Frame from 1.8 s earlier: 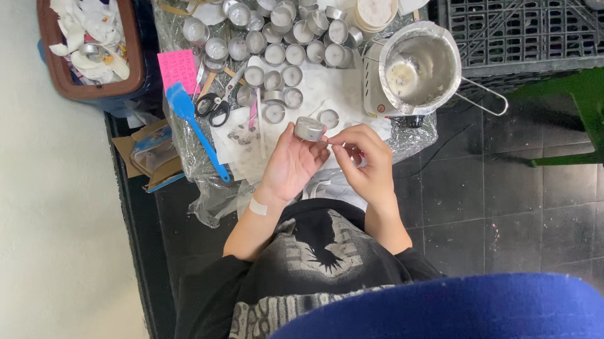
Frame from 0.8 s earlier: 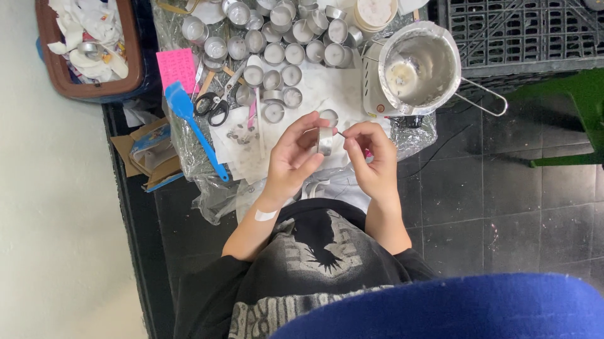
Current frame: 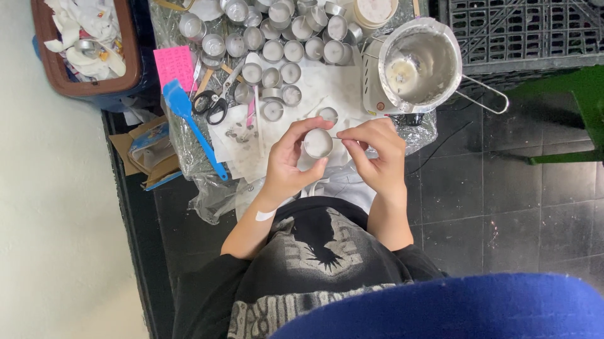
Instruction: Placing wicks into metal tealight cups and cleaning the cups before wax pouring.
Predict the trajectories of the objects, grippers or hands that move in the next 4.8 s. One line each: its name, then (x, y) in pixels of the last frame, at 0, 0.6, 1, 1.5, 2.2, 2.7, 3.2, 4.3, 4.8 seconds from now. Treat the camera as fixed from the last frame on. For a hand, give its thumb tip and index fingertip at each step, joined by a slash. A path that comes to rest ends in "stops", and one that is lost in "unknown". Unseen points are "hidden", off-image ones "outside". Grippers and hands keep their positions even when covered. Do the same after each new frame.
thin pink-handled metal tool: (347, 140) (375, 129) (433, 81) (347, 134) (353, 145) (355, 150) (350, 156) (344, 160) (351, 159)
left hand: (326, 163)/(321, 119) (325, 157)/(322, 119) (322, 159)/(323, 121) (327, 164)/(316, 125) (327, 160)/(316, 124) (326, 158)/(318, 122) (322, 155)/(321, 147) (324, 160)/(319, 154) (330, 161)/(324, 153)
right hand: (343, 140)/(343, 135) (375, 123)/(375, 119) (428, 80)/(435, 80) (340, 135)/(342, 129) (344, 139)/(342, 139) (347, 143)/(349, 138) (338, 151)/(340, 147) (338, 154)/(337, 150) (344, 152)/(345, 150)

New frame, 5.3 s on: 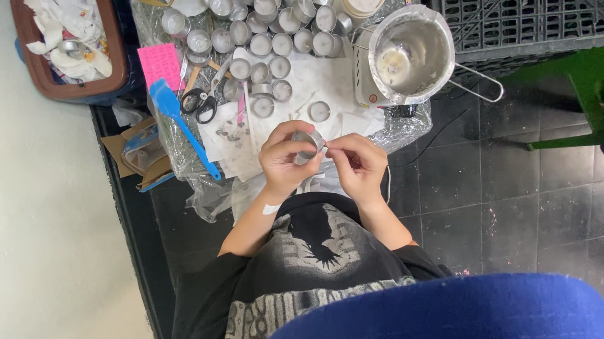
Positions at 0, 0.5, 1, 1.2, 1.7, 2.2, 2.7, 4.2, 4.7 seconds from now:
metal tealight cup: (309, 146) (304, 144) (303, 146) (303, 147) (302, 149) (302, 142) (301, 125) (316, 146) (317, 145)
thin pink-handled metal tool: (339, 153) (334, 154) (333, 154) (331, 155) (332, 161) (347, 149) (426, 79) (339, 145) (340, 144)
left hand: (320, 153)/(314, 148) (317, 152)/(310, 147) (319, 149)/(309, 149) (317, 150)/(307, 150) (317, 155)/(308, 152) (312, 153)/(304, 148) (282, 120)/(315, 112) (316, 152)/(323, 143) (319, 151)/(324, 144)
right hand: (330, 147)/(331, 144) (324, 147)/(326, 146) (327, 150)/(327, 145) (325, 152)/(324, 148) (324, 155)/(323, 153) (348, 143)/(351, 139) (417, 69)/(434, 77) (334, 145)/(335, 139) (336, 144)/(335, 140)

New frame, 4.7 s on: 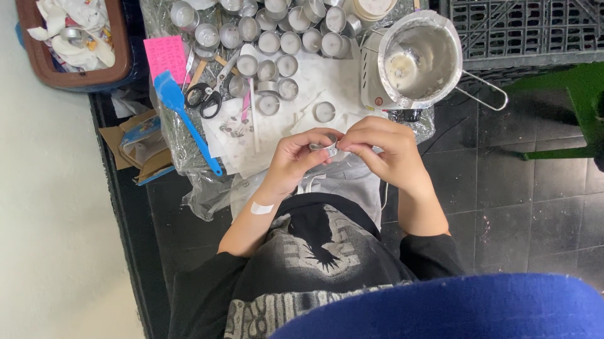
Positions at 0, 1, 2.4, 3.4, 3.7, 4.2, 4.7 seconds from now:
metal tealight cup: (324, 147) (286, 118) (259, 106) (226, 84) stops
metal tealight cup: (331, 44) (331, 44) (331, 44) (331, 44) (327, 66) (312, 113) (308, 130)
thin pink-handled metal tool: (348, 147) (418, 68) (386, 105) (435, 139) (409, 130) (336, 122) (338, 137)
left hand: (326, 153)/(331, 146) (267, 107)/(303, 108) (277, 111)/(257, 103) (326, 77)/(332, 50) (328, 80)/(323, 73) (309, 122)/(309, 120) (304, 134)/(307, 131)
right hand: (345, 147)/(344, 142) (416, 71)/(419, 63) (392, 102)/(383, 94) (441, 136)/(442, 114) (422, 133)/(418, 115) (337, 120)/(335, 111) (331, 136)/(334, 131)

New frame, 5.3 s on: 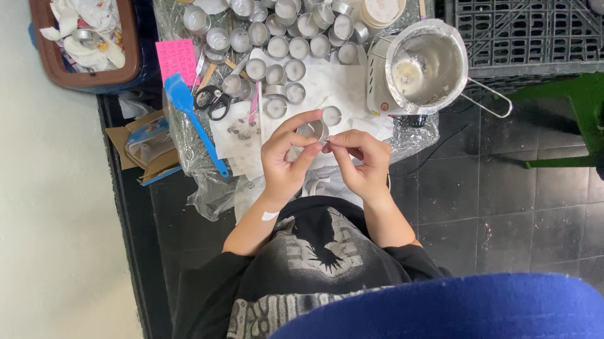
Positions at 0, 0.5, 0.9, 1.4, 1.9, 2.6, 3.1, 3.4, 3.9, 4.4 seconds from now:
metal tealight cup: (315, 134) (322, 134) (320, 130) (323, 132) (325, 139) (320, 125) (389, 96) (401, 93) (441, 52) (408, 86)
thin pink-handled metal tool: (342, 149) (344, 148) (337, 152) (347, 144) (346, 149) (347, 139) (410, 116) (420, 111) (450, 79) (441, 106)
left hand: (322, 145)/(314, 144) (318, 144)/(318, 147) (312, 139)/(314, 144) (306, 137)/(316, 135) (309, 146)/(321, 141) (314, 133)/(319, 123) (387, 110)/(380, 101) (400, 109)/(391, 104) (437, 64)/(429, 53) (397, 96)/(412, 65)
right hand: (333, 143)/(334, 138) (337, 144)/(342, 141) (326, 150)/(331, 147) (342, 143)/(346, 137) (338, 146)/(344, 140) (338, 133)/(342, 129) (395, 105)/(401, 109) (412, 102)/(416, 107) (441, 70)/(450, 68) (438, 101)/(446, 96)

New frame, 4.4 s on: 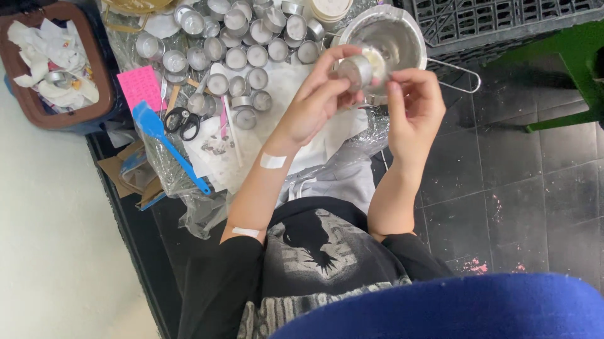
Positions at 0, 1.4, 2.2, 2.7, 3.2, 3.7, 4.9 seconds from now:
metal tealight cup: (354, 73) (213, 126) (220, 115) stops
metal tealight cup: (291, 112) (291, 112) (291, 112) (303, 103) (296, 118) (297, 126) (294, 129)
thin pink-handled metal tool: (397, 86) (305, 121) (328, 112) (320, 104) (321, 114) (321, 117) (314, 119)
left hand: (346, 84)/(356, 50) (241, 128)/(214, 120) (285, 73)/(281, 53) (299, 128)/(294, 102) (298, 124)/(295, 107) (292, 138)/(291, 107) (295, 144)/(291, 125)
right hand: (394, 81)/(400, 75) (296, 126)/(293, 117) (324, 114)/(316, 108) (307, 111)/(311, 95) (316, 115)/(313, 115) (320, 119)/(315, 123) (311, 121)/(298, 122)

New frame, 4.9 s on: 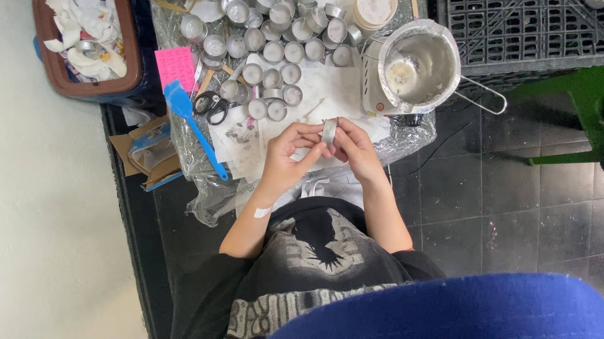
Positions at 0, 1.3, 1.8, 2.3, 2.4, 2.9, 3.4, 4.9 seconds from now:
metal tealight cup: (329, 132) (258, 92) stops
metal tealight cup: (315, 50) (317, 65) (337, 126) (343, 136) (343, 135) (340, 141) (339, 141) (268, 80)
thin pink-handled metal tool: (340, 126) (345, 125) (351, 138) hidden hidden hidden hidden hidden
left hand: (321, 147)/(320, 128) (326, 75)/(325, 68) (330, 145)/(329, 135) (327, 149)/(331, 142) (328, 147)/(331, 138) (335, 157)/(340, 136) (330, 153)/(334, 126) (335, 73)/(335, 68)
right hand: (337, 128)/(324, 127) (336, 130)/(329, 132) (336, 140)/(341, 107) (343, 153)/(356, 123) (344, 150)/(357, 122) (349, 146)/(352, 129) (347, 151)/(355, 135) (315, 136)/(317, 125)

